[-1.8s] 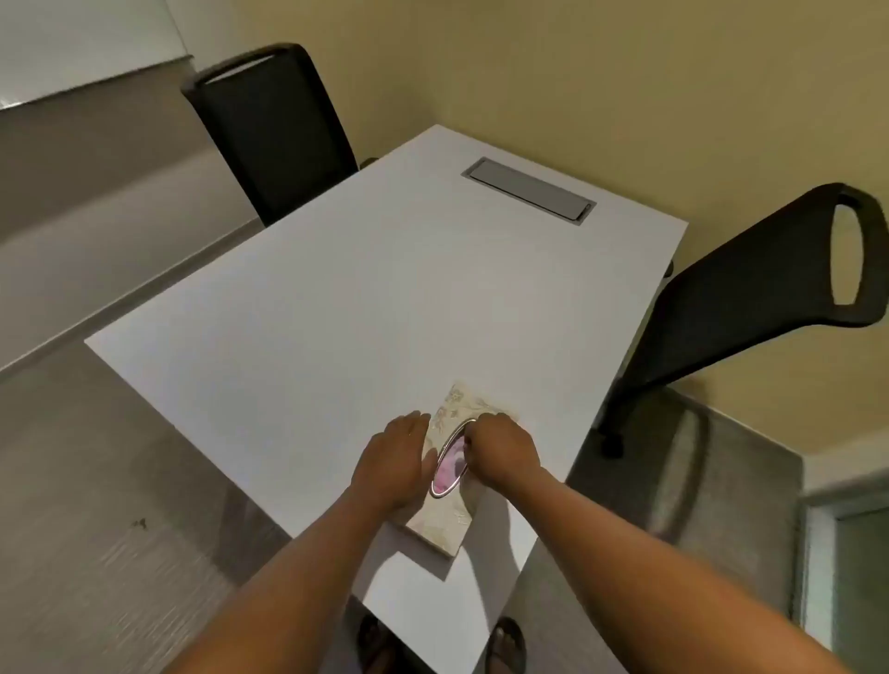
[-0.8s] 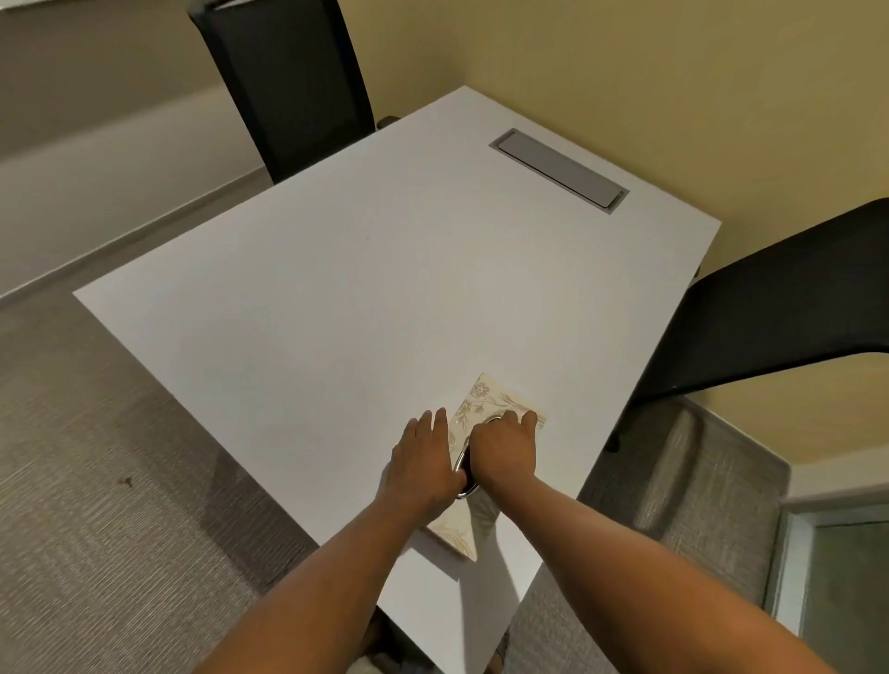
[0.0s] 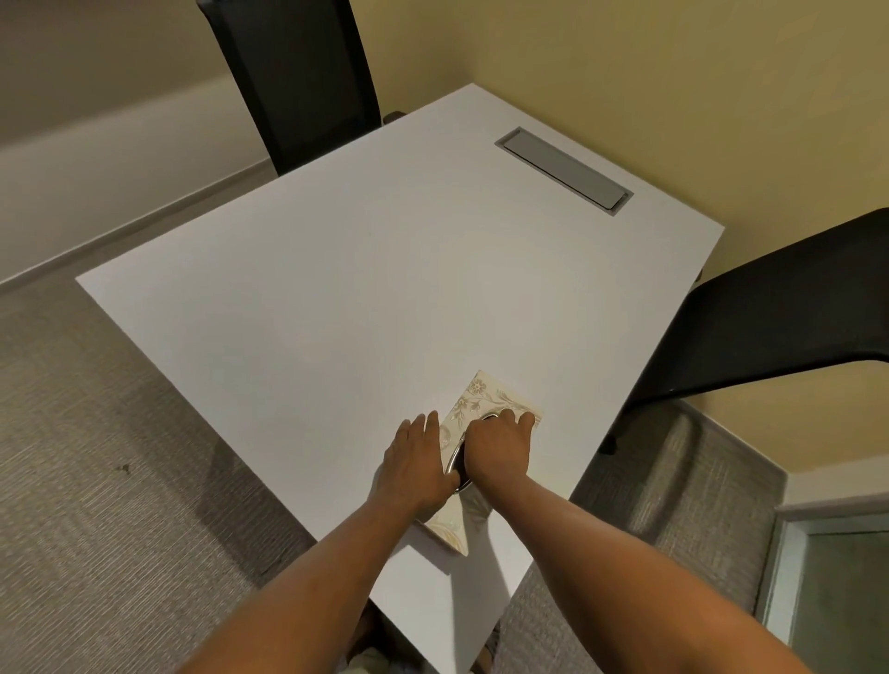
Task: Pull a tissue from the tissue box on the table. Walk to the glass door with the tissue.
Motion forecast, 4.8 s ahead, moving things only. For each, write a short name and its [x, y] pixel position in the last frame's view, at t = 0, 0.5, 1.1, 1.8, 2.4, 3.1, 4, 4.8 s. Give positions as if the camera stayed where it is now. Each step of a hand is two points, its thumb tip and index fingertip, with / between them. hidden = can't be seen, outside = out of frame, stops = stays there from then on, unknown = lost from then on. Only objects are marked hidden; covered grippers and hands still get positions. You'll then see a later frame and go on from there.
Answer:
white tissue: hidden hidden [482, 444] [503, 449] [597, 453] [683, 428] outside outside
left hand: [457, 470]/[429, 409] [467, 452]/[442, 403] [473, 458]/[469, 413] [467, 461]/[484, 413] [545, 458]/[545, 405] [659, 435]/[646, 442] outside outside
right hand: [483, 441]/[480, 445] [479, 441]/[483, 444] [483, 447]/[501, 450] [516, 446]/[526, 454] [613, 429]/[619, 440] [722, 428]/[714, 416] outside outside

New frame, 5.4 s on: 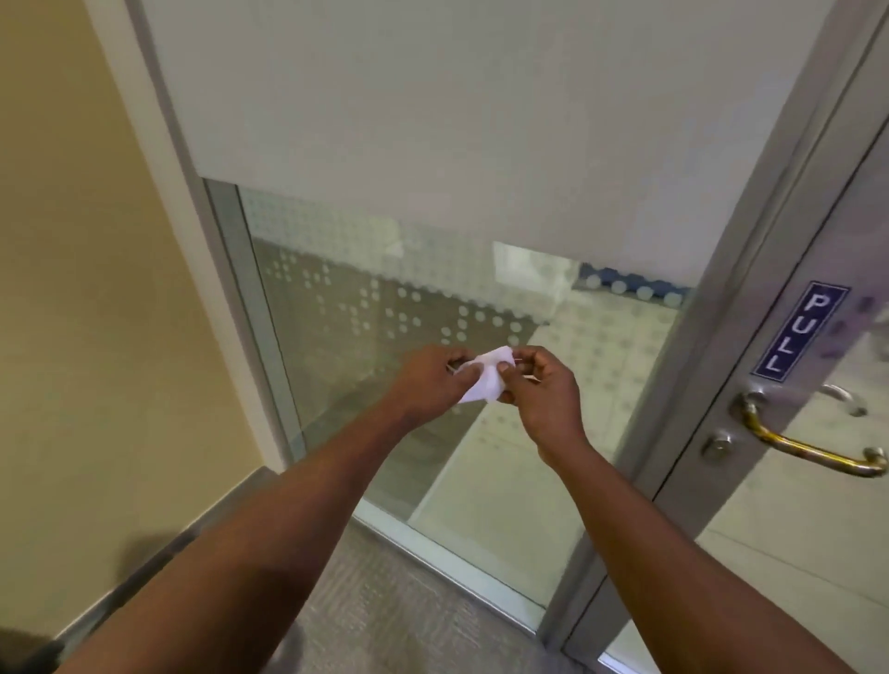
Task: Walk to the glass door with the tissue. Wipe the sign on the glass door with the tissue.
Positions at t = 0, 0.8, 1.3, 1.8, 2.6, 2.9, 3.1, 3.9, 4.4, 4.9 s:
white tissue: [488, 374] [634, 340] [817, 326] outside [863, 289] [845, 308] [870, 290] outside [842, 319] [837, 301]
left hand: [474, 368]/[472, 375] [632, 328]/[609, 350] [802, 279]/[804, 281] [826, 241]/[863, 216] [794, 277]/[877, 205] stops
right hand: [505, 366]/[505, 355] [623, 349]/[652, 327] [814, 328]/[824, 313] outside [862, 300]/[883, 285] [842, 319]/[855, 305] [866, 300]/[883, 288] [866, 338]/outside [835, 322]/[860, 317] [831, 313]/[848, 298]

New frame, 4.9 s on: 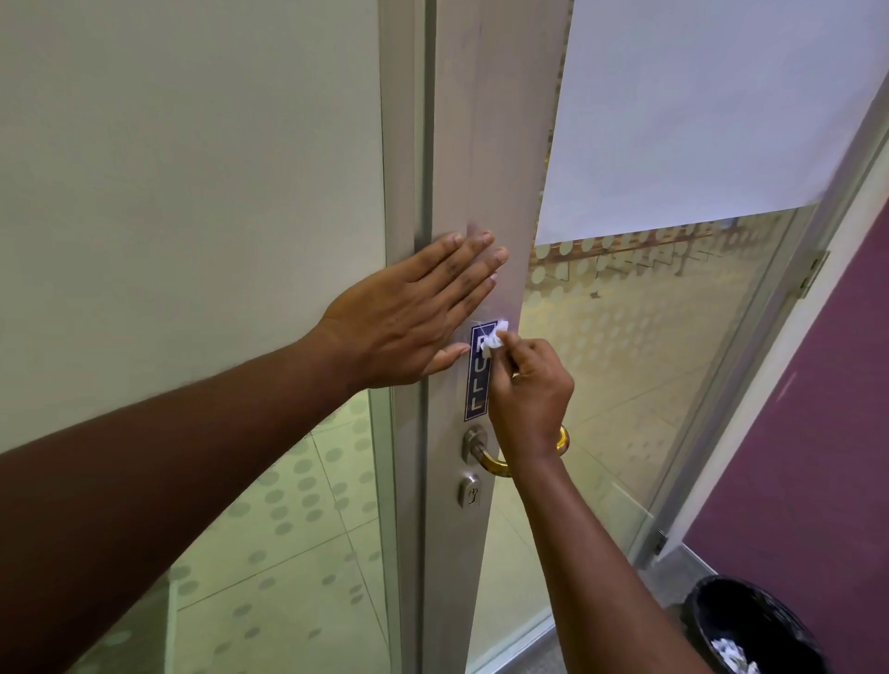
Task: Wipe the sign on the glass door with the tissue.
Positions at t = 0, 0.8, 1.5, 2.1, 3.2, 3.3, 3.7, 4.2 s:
white tissue: [495, 335] [500, 331] [503, 398] [509, 342] [531, 319] [529, 319] [501, 304] [497, 309]
right hand: [498, 348]/[500, 329] [502, 341]/[503, 323] [506, 399]/[505, 390] [515, 345]/[519, 335] [530, 329]/[539, 319] [534, 330]/[539, 321] [504, 322]/[507, 306] [499, 327]/[505, 305]

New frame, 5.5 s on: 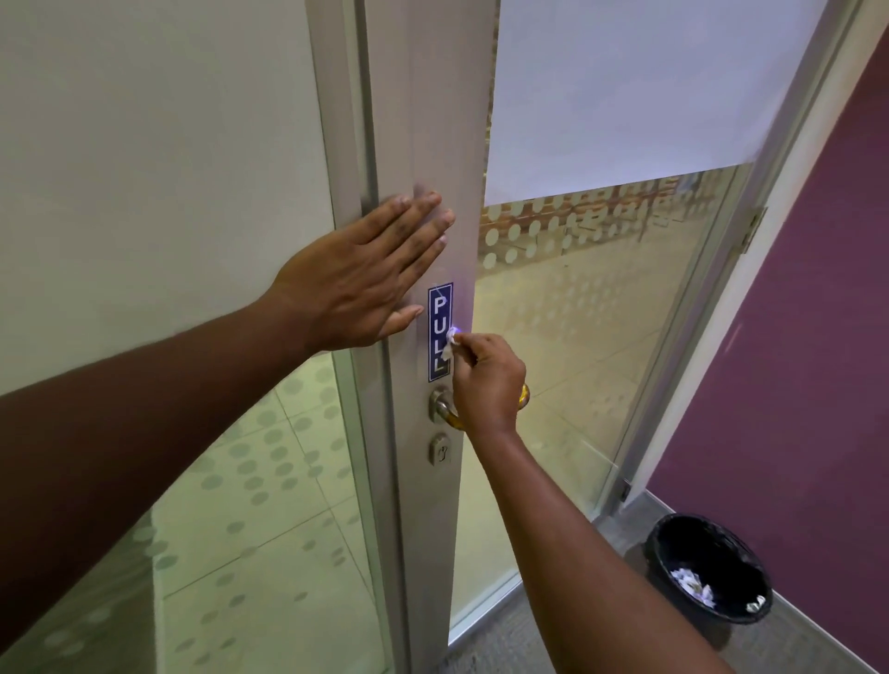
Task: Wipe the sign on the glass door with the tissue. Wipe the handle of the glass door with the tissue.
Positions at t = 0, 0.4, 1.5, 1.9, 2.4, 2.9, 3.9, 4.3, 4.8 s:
white tissue: [451, 339] [531, 339] [518, 404] [523, 380] [514, 403] [526, 393] [530, 387] [533, 407] [520, 417]
left hand: [434, 302]/[450, 214] [432, 301]/[449, 213] [433, 302]/[449, 215] [433, 302]/[449, 215] [434, 304]/[449, 217] [433, 303]/[447, 215] [434, 303]/[451, 217] [441, 302]/[453, 214] [449, 333]/[466, 253]
right hand: [457, 346]/[457, 335] [536, 339]/[533, 336] [523, 401]/[514, 402] [532, 385]/[518, 377] [524, 401]/[509, 396] [535, 389]/[517, 386] [532, 403]/[525, 384] [530, 416]/[527, 404] [515, 419]/[507, 400]

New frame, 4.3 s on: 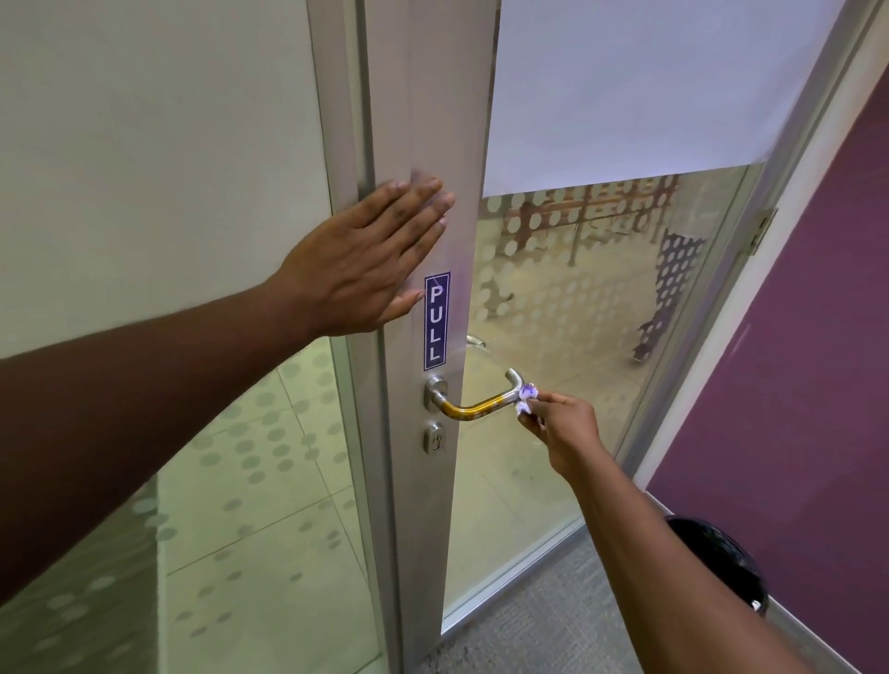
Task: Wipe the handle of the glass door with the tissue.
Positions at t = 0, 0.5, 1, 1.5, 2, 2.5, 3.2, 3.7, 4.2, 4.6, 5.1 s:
white tissue: [526, 399] [514, 408] [492, 414] [503, 411] [537, 385] [500, 401] [479, 409] [478, 410] [443, 401] [445, 415] [433, 399]
left hand: [433, 288]/[448, 202] [442, 320]/[461, 241] [439, 323]/[458, 244] [438, 320]/[458, 245] [439, 320]/[459, 244] [439, 320]/[458, 244] [439, 322]/[459, 246] stops
right hand: [524, 408]/[521, 396] [508, 411]/[502, 391] [489, 418]/[483, 398] [497, 414]/[496, 403] [539, 385]/[530, 372] [502, 403]/[496, 392] [494, 416]/[477, 406] [494, 415]/[474, 411] [456, 404]/[435, 392] [465, 421]/[443, 416] [448, 409]/[435, 398]

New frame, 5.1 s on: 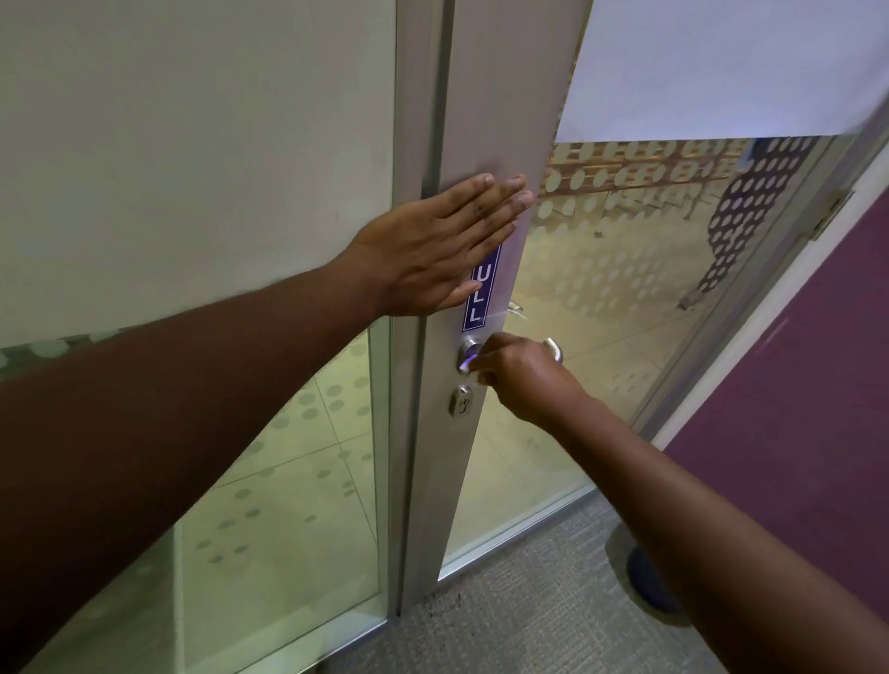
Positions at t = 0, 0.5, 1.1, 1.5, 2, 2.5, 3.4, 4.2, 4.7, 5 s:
white tissue: [468, 363] [490, 373] [475, 365] [506, 376] [541, 378] [500, 379] [539, 363] [518, 371] [484, 399] [469, 343]
right hand: [484, 374]/[471, 362] [510, 384]/[490, 379] [501, 402]/[488, 383] [527, 386]/[514, 383] [535, 384]/[536, 374] [498, 391]/[491, 374] [543, 365]/[531, 359] [526, 370]/[512, 362] [488, 395]/[486, 390] [488, 361]/[475, 340]

